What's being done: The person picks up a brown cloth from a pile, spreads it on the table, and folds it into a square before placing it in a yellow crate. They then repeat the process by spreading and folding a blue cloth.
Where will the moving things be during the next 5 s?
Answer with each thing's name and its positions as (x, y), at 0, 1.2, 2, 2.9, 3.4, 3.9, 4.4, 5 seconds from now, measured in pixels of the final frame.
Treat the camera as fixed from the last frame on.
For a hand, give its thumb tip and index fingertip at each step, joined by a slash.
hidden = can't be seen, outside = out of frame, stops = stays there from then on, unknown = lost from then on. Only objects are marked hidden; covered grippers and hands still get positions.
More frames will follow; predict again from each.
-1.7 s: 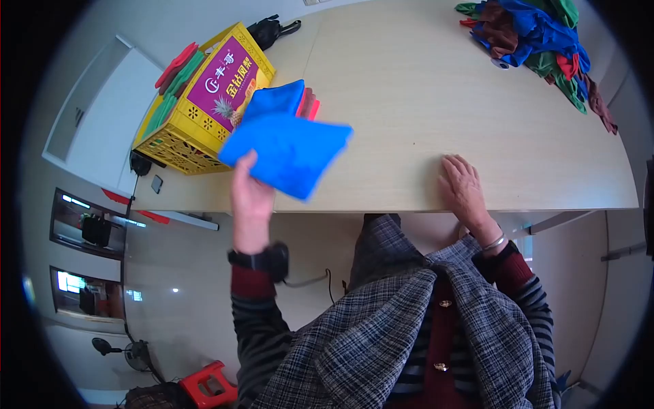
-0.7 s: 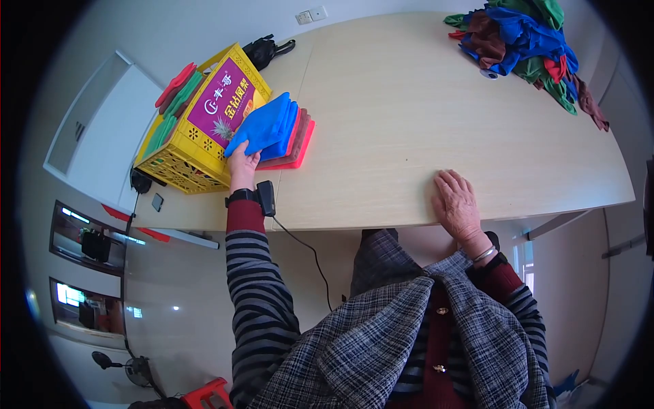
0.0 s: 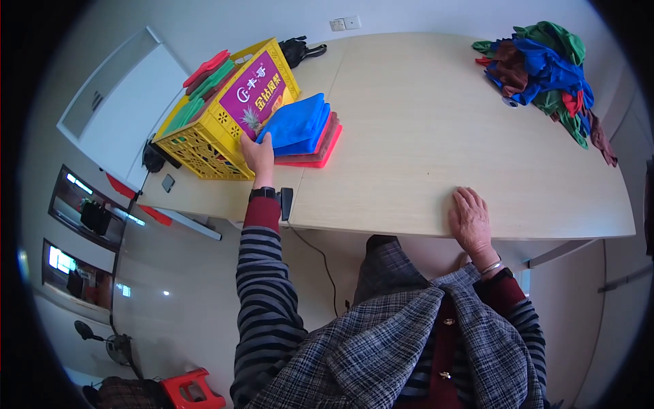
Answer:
brown cloth: (509, 67) (509, 67) (518, 71) (518, 72) (534, 117) (534, 154) (575, 140) (533, 127)
crumpled blue cloth: (544, 67) (544, 67) (544, 67) (551, 70) (564, 98) (577, 147) (570, 180) (569, 163)
left hand: (268, 132)/(252, 131) (391, 124)/(386, 117) (526, 99)/(520, 88) (527, 99)/(519, 92) (535, 157)/(529, 155) (523, 216)/(521, 213) (489, 203)/(485, 200) (432, 223)/(427, 222)
right hand: (455, 211)/(458, 193) (466, 214)/(469, 196) (555, 202)/(562, 188) (554, 202)/(563, 190) (554, 203)/(563, 191) (533, 196)/(536, 190) (598, 145)/(597, 140) (531, 151)/(529, 141)

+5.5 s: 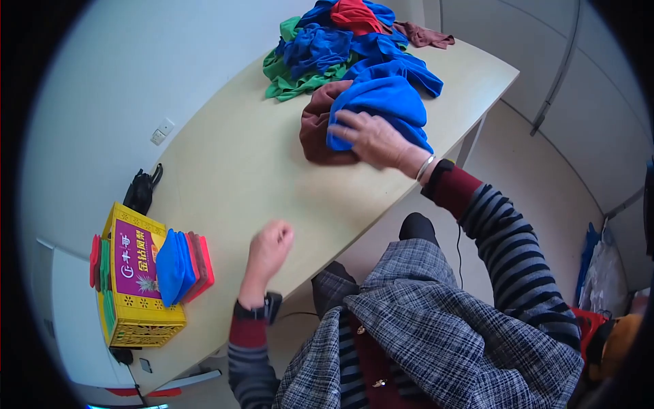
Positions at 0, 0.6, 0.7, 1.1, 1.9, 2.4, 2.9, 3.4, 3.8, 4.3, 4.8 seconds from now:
brown cloth: (320, 125) (332, 123) (322, 124) (307, 184) (266, 214) (279, 227) (287, 222) (244, 254) (258, 172) (236, 186) (278, 238)
crumpled blue cloth: (386, 102) (393, 77) (396, 75) (381, 91) stops
left hand: (290, 230)/(287, 229) (289, 136)/(291, 138) (256, 151)/(260, 152) (227, 224)/(219, 222) (192, 243)/(194, 233) (219, 284)/(214, 284) (232, 276)/(222, 281) (143, 259)/(144, 250) (117, 219)/(121, 218) (136, 255)/(140, 255) (203, 294)/(207, 296)
right hand: (352, 142)/(335, 124) (384, 110)/(369, 88) (392, 103)/(379, 83) (356, 135)/(351, 126) (372, 162)/(367, 161) (401, 158)/(399, 155) (417, 156)/(412, 154) (324, 82)/(310, 76) (371, 44)/(365, 41) (417, 71)/(409, 69) (399, 167)/(393, 167)

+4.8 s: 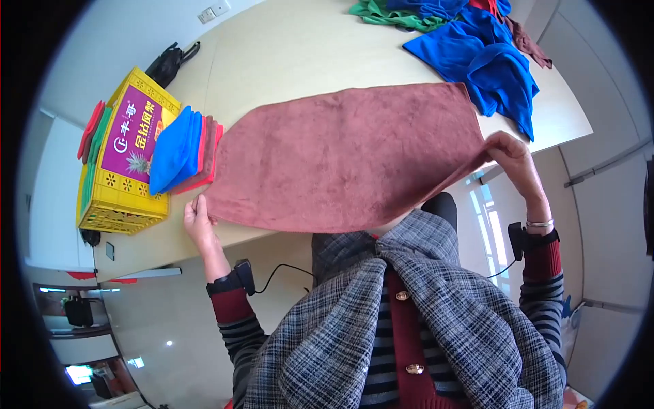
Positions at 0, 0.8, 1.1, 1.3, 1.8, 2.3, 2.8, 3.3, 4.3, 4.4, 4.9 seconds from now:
brown cloth: (342, 158) (362, 171) (361, 176) (363, 178) (361, 103) (379, 96) (363, 85) (377, 75) (351, 103) (337, 122) (335, 144)
left hand: (201, 192)/(204, 196) (336, 132)/(336, 126) (332, 133)/(331, 126) (329, 150)/(324, 141) (227, 166)/(227, 163) (144, 74)/(151, 67) (144, 71)/(152, 66) (148, 75)/(157, 69) (232, 132)/(241, 131) (236, 151)/(243, 151) (298, 190)/(299, 179)
right hand: (488, 148)/(483, 144) (350, 133)/(341, 119) (347, 130)/(334, 115) (351, 115)/(339, 104) (425, 15)/(417, 10) (518, 5)/(508, 3) (494, 7)/(481, 6) (504, 4)/(493, 6) (409, 150)/(404, 140) (384, 184)/(381, 179) (323, 230)/(319, 222)

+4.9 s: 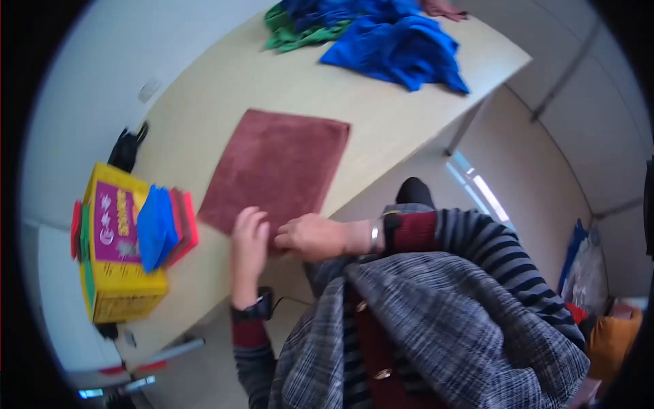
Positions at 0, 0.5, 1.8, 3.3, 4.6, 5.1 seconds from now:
left hand: (263, 226)/(261, 216) (276, 241)/(264, 223) (223, 201)/(207, 188) (251, 201)/(237, 182) (265, 250)/(261, 244) (266, 258)/(262, 251)
right hand: (293, 252)/(288, 247) (309, 168)/(303, 141) (221, 191)/(211, 176) (327, 145)/(318, 122) (354, 158)/(343, 148) (362, 158)/(357, 153)

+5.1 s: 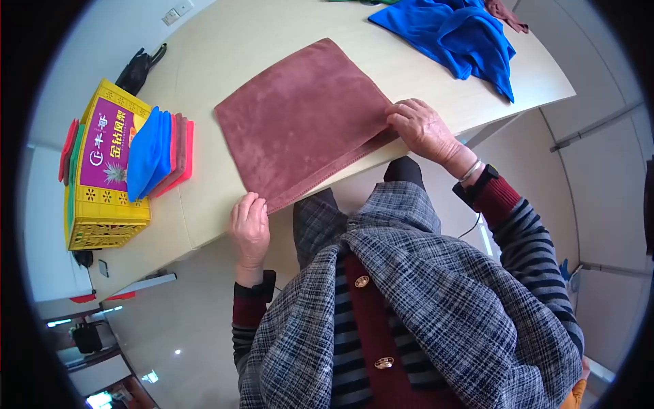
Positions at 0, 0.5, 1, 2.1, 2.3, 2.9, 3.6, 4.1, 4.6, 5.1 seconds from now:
brown cloth: (305, 121) (301, 119) (302, 143) (296, 125) (297, 128) (305, 138) stops
left hand: (263, 208)/(261, 200) (258, 210)/(255, 202) (245, 234)/(241, 231) (230, 156)/(218, 145) (230, 167)/(209, 153) (237, 175)/(214, 157) (327, 104)/(326, 100) (323, 99)/(322, 98) (347, 104)/(345, 102) (321, 102)/(320, 104)
right hand: (397, 127)/(394, 121) (373, 157)/(358, 124) (398, 148)/(389, 141) (354, 87)/(358, 86) (365, 92)/(367, 85) (380, 105)/(383, 96) (353, 130)/(371, 94) (357, 128)/(373, 95) stops

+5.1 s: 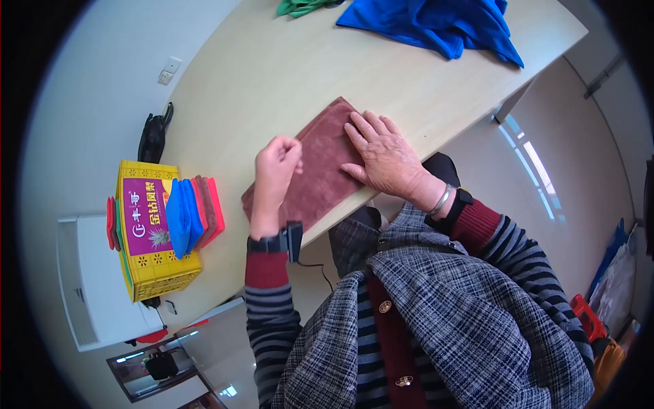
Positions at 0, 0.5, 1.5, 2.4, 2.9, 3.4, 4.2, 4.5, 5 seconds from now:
left hand: (299, 150)/(299, 152) (271, 315)/(273, 315) (266, 215)/(246, 204) (258, 219)/(238, 218) (289, 213)/(270, 196) (279, 217)/(258, 203) unknown
right hand: (344, 165)/(350, 122) (345, 164)/(344, 125) (327, 136)/(328, 107) (348, 122)/(346, 96) (305, 181)/(294, 154) (342, 130)/(340, 113) (327, 127)/(331, 122) (328, 125)/(332, 121) (331, 123)/(333, 120)

